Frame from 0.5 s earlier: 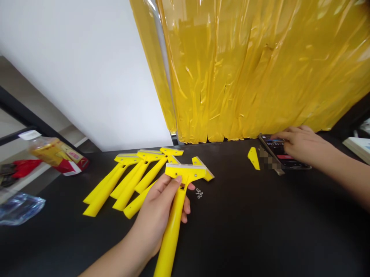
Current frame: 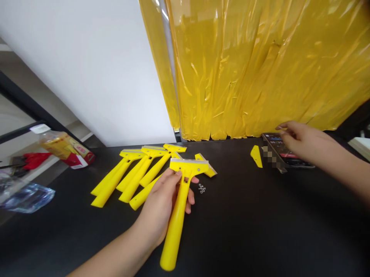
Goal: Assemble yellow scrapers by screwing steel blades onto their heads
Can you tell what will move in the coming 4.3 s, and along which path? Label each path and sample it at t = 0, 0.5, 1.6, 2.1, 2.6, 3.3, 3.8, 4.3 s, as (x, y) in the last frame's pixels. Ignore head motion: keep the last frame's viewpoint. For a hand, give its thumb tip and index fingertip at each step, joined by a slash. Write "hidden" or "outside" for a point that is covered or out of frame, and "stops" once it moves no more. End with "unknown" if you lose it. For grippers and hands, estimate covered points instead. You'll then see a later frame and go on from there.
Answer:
yellow scraper with blade: (181, 204) (178, 200) (187, 210) (196, 224) (197, 228) (201, 233) (202, 237) (197, 228)
small screwdriver: hidden hidden (232, 166) (243, 174) (245, 178) (238, 180) (238, 183) (248, 178)
left hand: (185, 171)/(188, 175) (178, 164)/(186, 169) (196, 177)/(199, 188) (211, 196)/(211, 206) (215, 200)/(211, 195) (215, 201)/(212, 195) (220, 205)/(215, 207) (216, 199)/(205, 204)

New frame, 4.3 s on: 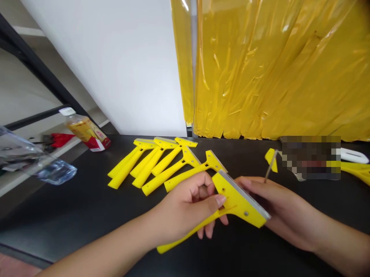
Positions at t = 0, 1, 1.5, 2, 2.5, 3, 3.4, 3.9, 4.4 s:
yellow scraper with blade: (209, 219) (187, 183) (189, 189) (190, 191) (190, 191) (193, 196) stops
small screwdriver: (267, 178) (246, 163) (249, 166) (240, 173) (239, 173) (257, 178) (257, 179) (257, 175) (256, 175)
left hand: (231, 195)/(217, 198) (195, 156)/(190, 161) (197, 159)/(195, 164) (200, 161)/(196, 168) (200, 160)/(197, 168) (206, 165)/(200, 172) stops
right hand: (239, 180)/(226, 198) (242, 160)/(243, 164) (249, 155)/(249, 164) (238, 164)/(239, 173) (236, 165)/(239, 174) (246, 175)/(248, 181) (246, 176)/(248, 183) (246, 171)/(248, 178) (244, 171)/(247, 178)

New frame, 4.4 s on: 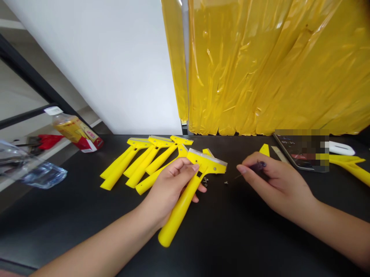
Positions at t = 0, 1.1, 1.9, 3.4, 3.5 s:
yellow scraper with blade: (188, 195) (196, 216) (186, 210) (184, 207) (184, 208)
small screwdriver: (250, 171) (261, 205) (244, 195) (237, 183) (236, 183)
small steel screw: (226, 182) (215, 187) (202, 172) (198, 170) (199, 169)
left hand: (202, 164)/(195, 171) (221, 194)/(211, 196) (209, 177)/(199, 180) (204, 174)/(195, 178) (205, 174)/(196, 178)
right hand: (238, 167)/(241, 174) (253, 205)/(252, 212) (244, 197)/(247, 202) (241, 188)/(237, 186) (239, 189)/(236, 185)

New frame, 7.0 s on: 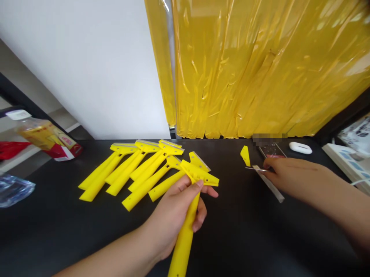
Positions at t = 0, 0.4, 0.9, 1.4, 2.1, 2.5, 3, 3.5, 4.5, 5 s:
yellow scraper handle: (189, 215) (190, 219) (189, 213) (189, 210) (195, 224) (201, 242) (200, 243) (196, 236) (188, 226) (191, 234)
small screwdriver: (263, 170) (259, 179) (252, 184) (241, 178) (241, 174) (251, 147) (234, 187) (248, 174) (243, 176) (239, 183)
steel blade: (269, 184) (262, 193) (256, 195) (248, 197) (222, 184) (239, 175) (229, 206) (223, 203) (214, 193) (218, 203)
yellow clamp plate: (245, 155) (245, 155) (245, 155) (245, 155) (245, 155) (245, 155) (245, 155) (245, 155) (230, 173) (223, 193)
left hand: (204, 179)/(210, 192) (207, 182)/(208, 190) (205, 180)/(204, 189) (204, 177)/(204, 190) (216, 185)/(216, 198) (234, 214)/(224, 229) (233, 206)/(219, 230) (226, 204)/(215, 225) (217, 193)/(208, 210) (221, 201)/(213, 217)
right hand: (259, 171)/(268, 176) (257, 188)/(260, 188) (253, 192)/(254, 194) (235, 190)/(249, 197) (227, 180)/(234, 187) (242, 168)/(237, 171) (219, 193)/(228, 199) (229, 173)/(221, 178) (230, 179)/(240, 186) (220, 195)/(223, 198)

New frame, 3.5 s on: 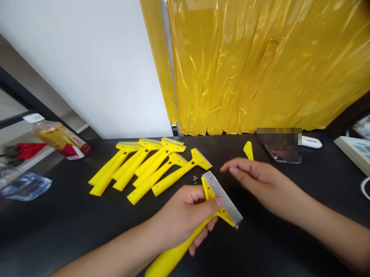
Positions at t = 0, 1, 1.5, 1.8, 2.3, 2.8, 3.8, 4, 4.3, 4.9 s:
yellow scraper handle: (198, 229) (190, 219) (192, 227) (194, 227) (196, 225) (189, 212) (178, 201) (176, 198) (176, 201) (177, 202)
small screwdriver: (250, 169) (245, 171) (241, 179) (237, 185) (249, 184) (270, 192) (245, 179) (232, 193) (214, 212) (216, 213)
steel blade: (223, 198) (214, 188) (218, 197) (222, 189) (223, 187) (216, 178) (189, 155) (185, 152) (188, 155) (189, 157)
yellow clamp plate: (249, 150) (233, 169) (223, 188) (218, 193) (218, 193) (211, 185) (188, 164) (184, 160) (186, 163) (187, 166)
left hand: (227, 199)/(216, 218) (217, 188)/(209, 205) (221, 196)/(214, 211) (225, 198)/(215, 211) (219, 192)/(215, 209) (215, 189)/(208, 205) (196, 162)/(198, 179) (193, 159)/(195, 177) (196, 162)/(196, 183) (198, 164)/(195, 184)
right hand: (230, 169)/(222, 173) (232, 175)/(242, 182) (220, 190)/(224, 193) (217, 194)/(224, 198) (218, 190)/(225, 196) (225, 188)/(234, 197) (221, 186)/(218, 185) (224, 193)/(205, 192) (217, 199)/(198, 189) (213, 197)/(202, 196)

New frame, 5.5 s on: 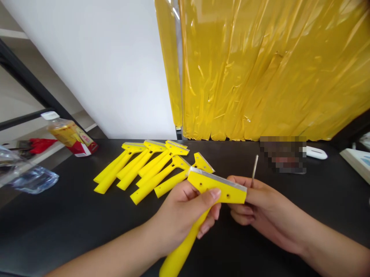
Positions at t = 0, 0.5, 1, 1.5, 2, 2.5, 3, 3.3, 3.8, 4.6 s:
yellow scraper handle: (195, 225) (190, 212) (181, 203) (175, 198) (175, 198) (176, 198) (176, 195) (175, 195) (180, 202) (180, 205)
small screwdriver: (253, 178) (257, 183) (251, 176) (227, 185) (226, 188) (225, 188) (225, 187) (234, 181) (242, 174) (240, 173)
steel blade: (219, 178) (210, 170) (195, 159) (184, 152) (186, 153) (185, 153) (184, 154) (184, 154) (194, 162) (195, 163)
yellow clamp plate: (216, 188) (208, 179) (194, 166) (184, 158) (185, 159) (185, 160) (183, 160) (184, 160) (193, 168) (194, 169)
small steel screw: hidden hidden hidden hidden hidden hidden (195, 184) (197, 183) (202, 171) (202, 171)
left hand: (222, 187)/(216, 214) (214, 178)/(210, 198) (199, 166)/(198, 185) (192, 160)/(188, 175) (190, 159)/(189, 176) (192, 160)/(188, 175) (193, 162)/(188, 174) (193, 162)/(188, 172) (199, 170)/(195, 177) (199, 173)/(197, 182)
right hand: (226, 187)/(233, 196) (233, 186)/(236, 199) (228, 171)/(225, 183) (222, 187)/(222, 188) (221, 188)/(225, 193) (220, 188)/(223, 194) (219, 188)/(221, 191) (231, 183)/(229, 183) (239, 177)/(237, 172) (237, 177)/(237, 173)

